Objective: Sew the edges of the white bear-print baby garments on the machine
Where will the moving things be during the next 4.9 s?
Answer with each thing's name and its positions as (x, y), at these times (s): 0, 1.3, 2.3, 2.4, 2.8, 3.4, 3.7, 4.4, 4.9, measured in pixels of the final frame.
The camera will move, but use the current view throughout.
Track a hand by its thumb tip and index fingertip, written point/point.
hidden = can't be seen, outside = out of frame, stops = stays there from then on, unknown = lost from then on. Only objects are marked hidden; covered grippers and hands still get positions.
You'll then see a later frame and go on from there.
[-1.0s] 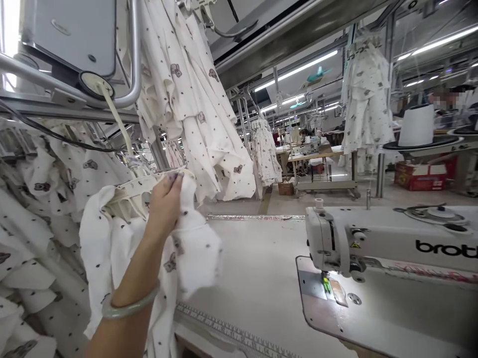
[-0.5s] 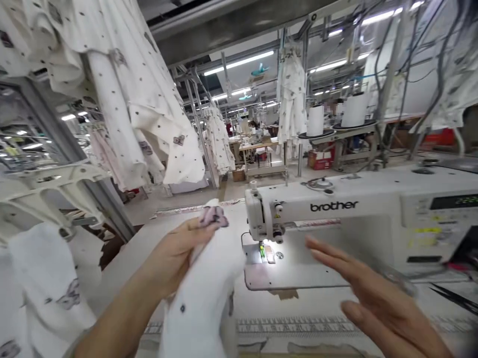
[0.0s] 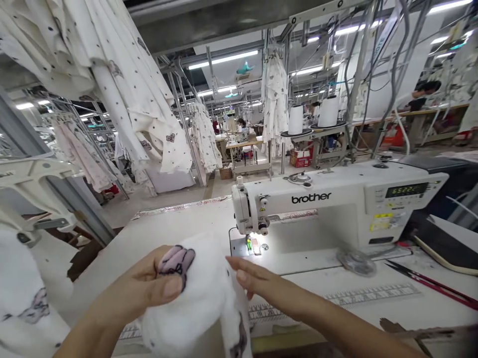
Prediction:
small white bear-print bodice piece with ruffle: (200, 298) (190, 295) (216, 266) (217, 264) (218, 258) (220, 246) (221, 245) (218, 244) (217, 244)
left hand: (182, 276)/(176, 275) (143, 257)/(156, 246) (228, 273)/(237, 252) (233, 281)/(244, 257) (236, 277)/(251, 258) (239, 261)/(254, 247) (238, 259)/(254, 247) (235, 252)/(253, 252) (244, 259)/(256, 257)
right hand: (236, 274)/(225, 260) (263, 337)/(262, 348) (257, 267)/(250, 263) (257, 273)/(249, 264) (259, 278)/(254, 269) (260, 266)/(259, 260) (261, 265)/(259, 260) (261, 259)/(258, 255) (262, 265)/(261, 264)

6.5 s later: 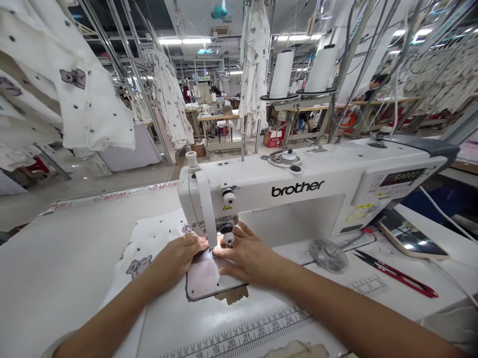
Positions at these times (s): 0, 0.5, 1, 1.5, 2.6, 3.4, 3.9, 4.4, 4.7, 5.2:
small white bear-print bodice piece with ruffle: (153, 247) (150, 246) (141, 291) (140, 295) (150, 279) (148, 273) (146, 265) (145, 265) (134, 272) (117, 297)
left hand: (195, 248)/(212, 247) (194, 248)/(210, 247) (159, 228)/(163, 218) (197, 263)/(198, 256) (199, 266)/(214, 252) (198, 256)/(213, 254) (194, 253)/(211, 248) (190, 252)/(210, 247) (181, 248)/(195, 240) (93, 292)/(106, 276)
right hand: (220, 273)/(215, 255) (220, 265)/(217, 257) (218, 269)/(209, 261) (214, 307)/(227, 298) (219, 282)/(220, 274) (220, 269)/(218, 259) (219, 267)/(221, 253) (222, 259)/(223, 251) (221, 261)/(221, 254) (209, 314)/(195, 294)

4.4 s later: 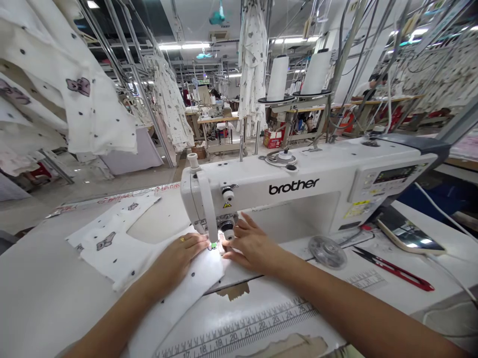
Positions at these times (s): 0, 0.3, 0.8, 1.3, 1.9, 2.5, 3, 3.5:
small white bear-print bodice piece with ruffle: (149, 264) (139, 270) (121, 296) (190, 340) (192, 346) (191, 344) (190, 344) (188, 328)
left hand: (193, 251)/(212, 245) (183, 247)/(197, 239) (100, 290)/(112, 276) outside (168, 345)/(164, 296) (167, 346)/(173, 297) (165, 347)/(171, 324) (193, 304)/(202, 270)
right hand: (223, 257)/(224, 249) (222, 259)/(223, 252) (212, 309)/(198, 289) (216, 307)/(202, 294) (212, 329)/(200, 309) (218, 345)/(200, 322) (213, 310)/(205, 288) (218, 286)/(220, 274)

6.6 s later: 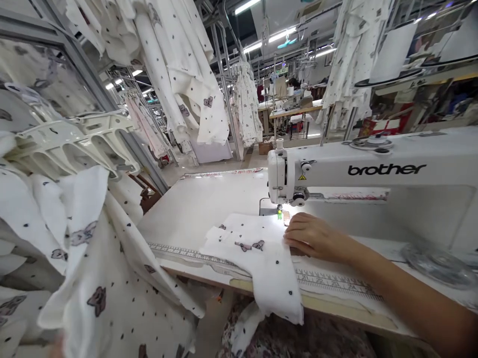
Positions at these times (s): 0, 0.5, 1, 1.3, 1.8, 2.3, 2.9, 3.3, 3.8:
small white bear-print bodice piece with ruffle: (255, 257) (260, 245) (260, 245) (260, 245) (260, 245) hidden hidden hidden hidden
large white bear-print garment panel: (120, 242) (152, 237) (199, 229) (201, 226) (219, 223) (227, 224) (234, 216) stops
right hand: (286, 239)/(286, 242) outside/(230, 274) (289, 235)/(266, 232) (279, 234)/(258, 231) (255, 276)/(237, 253) (297, 256)/(278, 230) (285, 234)/(287, 236) (287, 241)/(289, 247) (285, 239)/(285, 233)

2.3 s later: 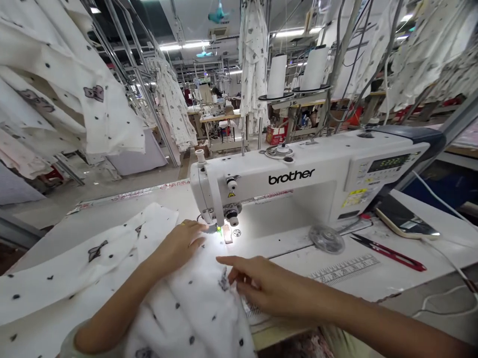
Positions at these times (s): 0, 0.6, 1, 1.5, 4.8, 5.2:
large white bear-print garment panel: (142, 288) (157, 263) (155, 257) (156, 260) (154, 280) (159, 267)
left hand: (203, 238)/(209, 233) (213, 233)/(210, 238) (214, 243)/(212, 252) (213, 244)/(212, 244) (231, 297)/(225, 260) (202, 262)/(205, 259)
right hand: (241, 289)/(216, 264) (227, 258)/(229, 258) (229, 268)/(232, 273) (227, 266)/(226, 256) outside/(263, 354) (238, 245)/(238, 246)

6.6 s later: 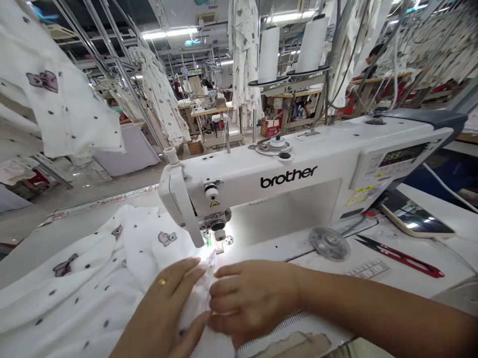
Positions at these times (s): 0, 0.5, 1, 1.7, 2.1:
left hand: (202, 304)/(206, 268) (189, 256)/(193, 260) (187, 271)/(202, 265) (197, 277)/(214, 272) (198, 261)/(210, 261)
right hand: (228, 338)/(221, 320) (236, 324)/(231, 319) (218, 307)/(205, 282) (222, 303)/(225, 289) (221, 283)/(220, 274)

